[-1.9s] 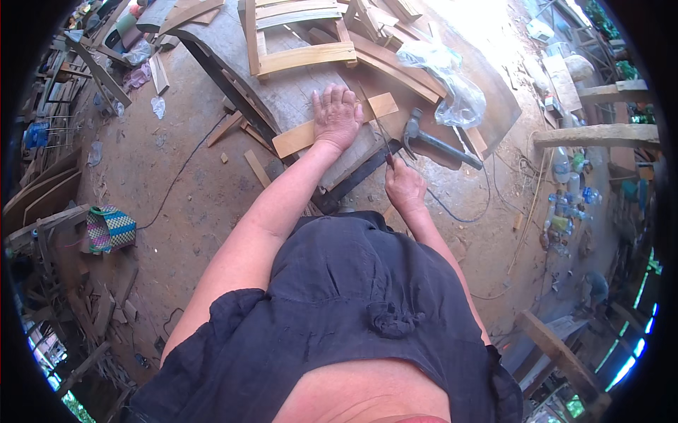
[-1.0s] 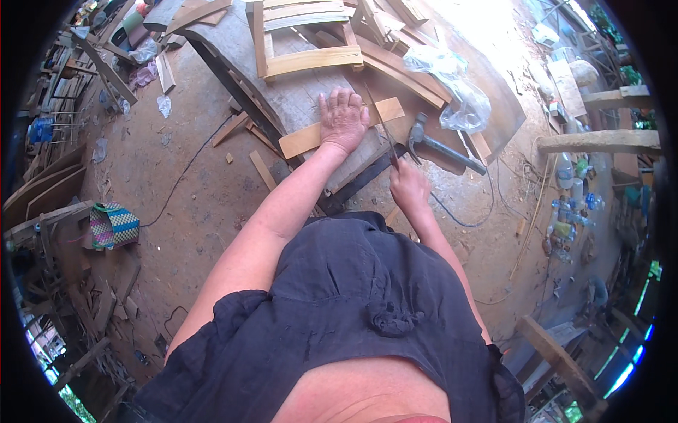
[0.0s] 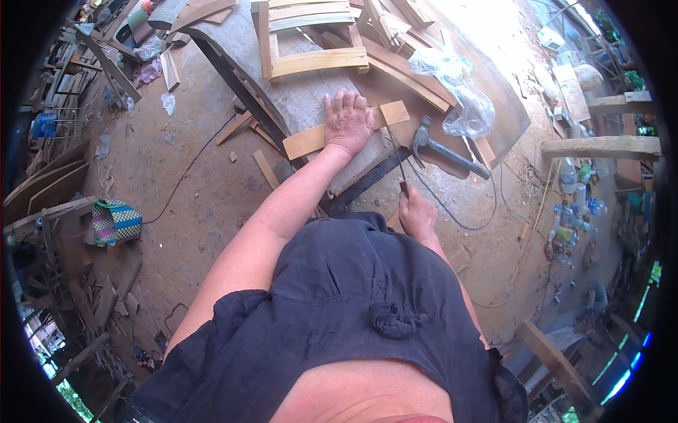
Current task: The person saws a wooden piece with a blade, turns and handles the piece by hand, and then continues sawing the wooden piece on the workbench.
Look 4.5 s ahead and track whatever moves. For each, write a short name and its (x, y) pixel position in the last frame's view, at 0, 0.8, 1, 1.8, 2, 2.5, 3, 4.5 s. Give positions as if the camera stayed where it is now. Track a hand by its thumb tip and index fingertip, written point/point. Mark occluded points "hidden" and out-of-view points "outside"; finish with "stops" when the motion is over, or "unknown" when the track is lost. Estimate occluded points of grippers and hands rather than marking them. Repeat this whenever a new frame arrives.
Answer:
thin saw blade: (394, 151) (388, 132) (395, 151) (381, 117) (382, 117) (387, 117) (394, 116) (395, 137)
right hand: (401, 190)/(404, 187) (398, 176)/(402, 175) (401, 187)/(405, 186) (391, 160)/(397, 162) (390, 162)/(397, 163) (393, 163)/(400, 163) (396, 159)/(404, 161) (401, 176)/(407, 175)

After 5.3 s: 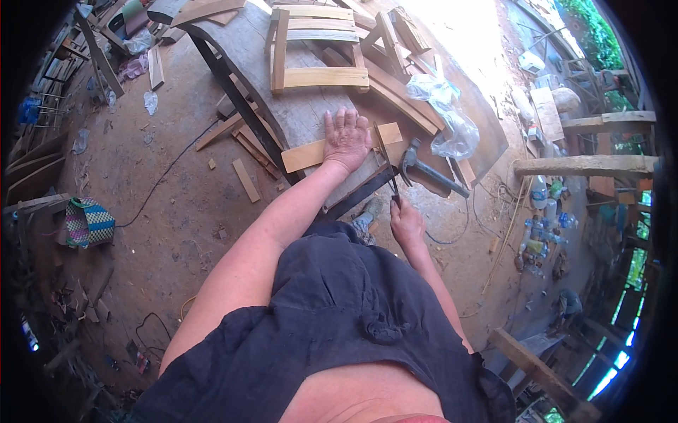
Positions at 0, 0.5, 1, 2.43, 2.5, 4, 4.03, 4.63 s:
short flat wooden slat: (342, 147) (342, 148) (342, 148) (341, 146) (344, 147) (341, 143) (340, 143) (343, 132)
thin saw blade: (388, 164) (387, 162) (385, 154) (377, 133) (380, 134) (398, 201) stops
left hand: (367, 135)/(361, 121) (367, 135)/(360, 122) (368, 134)/(361, 121) (366, 135)/(360, 121) (369, 134)/(363, 121) (353, 153)/(351, 130) (352, 153)/(350, 130) (350, 133)/(349, 126)
right hand: (392, 202)/(395, 200) (390, 196)/(393, 196) (390, 190)/(394, 189) (386, 180)/(390, 181) (384, 171)/(389, 172) (390, 237)/(390, 238) stops

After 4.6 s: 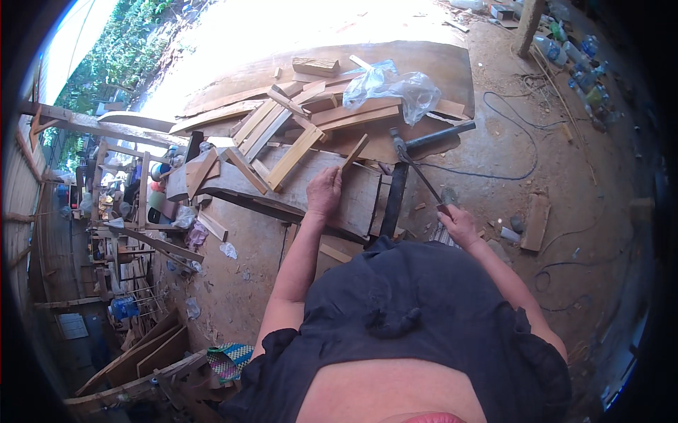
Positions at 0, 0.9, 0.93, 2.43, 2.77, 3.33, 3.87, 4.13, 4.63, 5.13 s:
thin saw blade: (425, 182) (369, 155) (370, 156) (360, 152) (379, 169) (360, 152) (374, 165) (377, 163) (379, 165) (358, 154)
left hand: (340, 173)/(337, 169) (349, 158)/(339, 156) (349, 158)/(338, 155) (353, 159)/(349, 156) (354, 158)/(349, 156) (351, 158)/(346, 155) stops
right hand: (440, 214)/(444, 213) (397, 184)/(404, 181) (395, 183)/(402, 180) (391, 179)/(395, 177) (408, 193)/(413, 192) (391, 176)/(395, 175) (400, 191)/(405, 188) (403, 186)/(408, 185) (408, 188)/(411, 188) (394, 179)/(393, 177)

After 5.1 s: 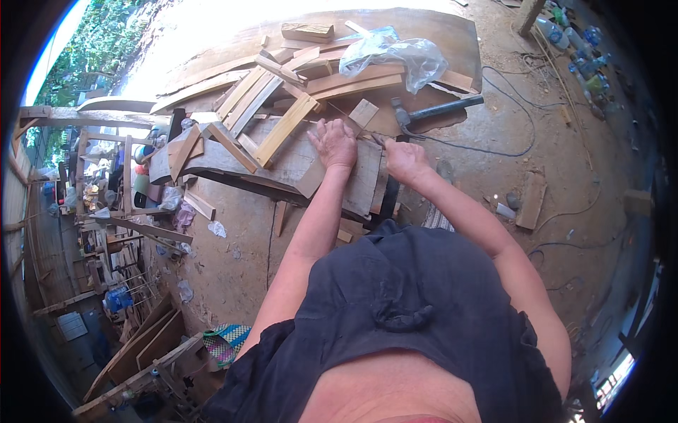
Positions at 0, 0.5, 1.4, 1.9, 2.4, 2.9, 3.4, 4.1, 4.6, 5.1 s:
thin saw blade: (357, 126) (376, 138) (367, 124) (361, 126) (360, 125) (364, 129) (355, 121) (376, 138) (376, 138) (375, 128)
right hand: (396, 154)/(395, 151) (407, 164)/(412, 163) (399, 154)/(405, 152) (391, 153)/(396, 150) (390, 151)/(394, 149) (402, 157)/(402, 155) (392, 148)/(391, 146) (411, 163)/(410, 162) (409, 163)/(413, 163) (409, 158)/(408, 156)

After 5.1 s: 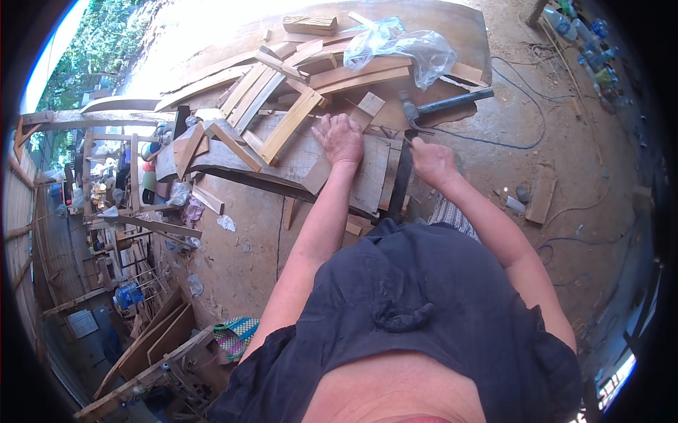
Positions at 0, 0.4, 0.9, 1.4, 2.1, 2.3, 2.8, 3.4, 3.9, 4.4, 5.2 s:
short flat wooden slat: (343, 144) (344, 144) (344, 143) (343, 144) (345, 143) (344, 143) (349, 142) (354, 133) (351, 141) stops
thin saw blade: (382, 122) (371, 122) (375, 125) (379, 130) (366, 119) (379, 128) (396, 132) (411, 123) (400, 129) (390, 123) (377, 114)
right hand: (418, 153)/(417, 150) (407, 150)/(410, 148) (409, 151)/(411, 150) (409, 152)/(411, 151) (404, 145)/(406, 145) (410, 153)/(414, 153) (426, 162)/(427, 156) (430, 158)/(430, 153) (425, 158)/(431, 154) (419, 148)/(422, 146) (408, 141)/(417, 138)

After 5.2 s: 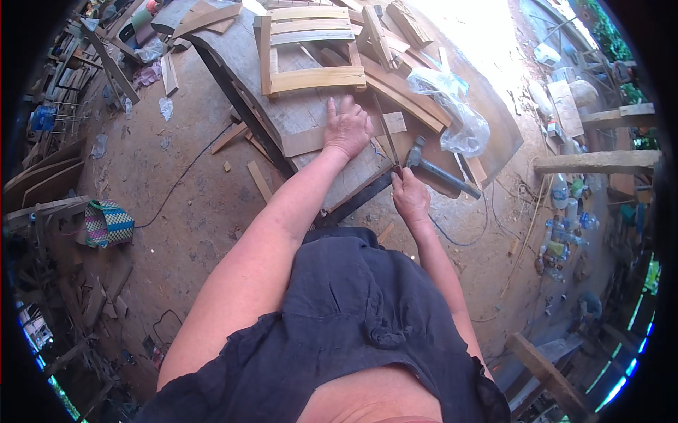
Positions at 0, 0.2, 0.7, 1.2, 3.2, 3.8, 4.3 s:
thin saw blade: (389, 135) (387, 136) (385, 136) (390, 155) (378, 127) (406, 161) (415, 175)
right hand: (393, 176)/(400, 179) (392, 176)/(399, 179) (391, 178)/(398, 179) (394, 191)/(400, 192) (386, 167)/(391, 168) (404, 201)/(406, 197) (412, 217)/(415, 218)

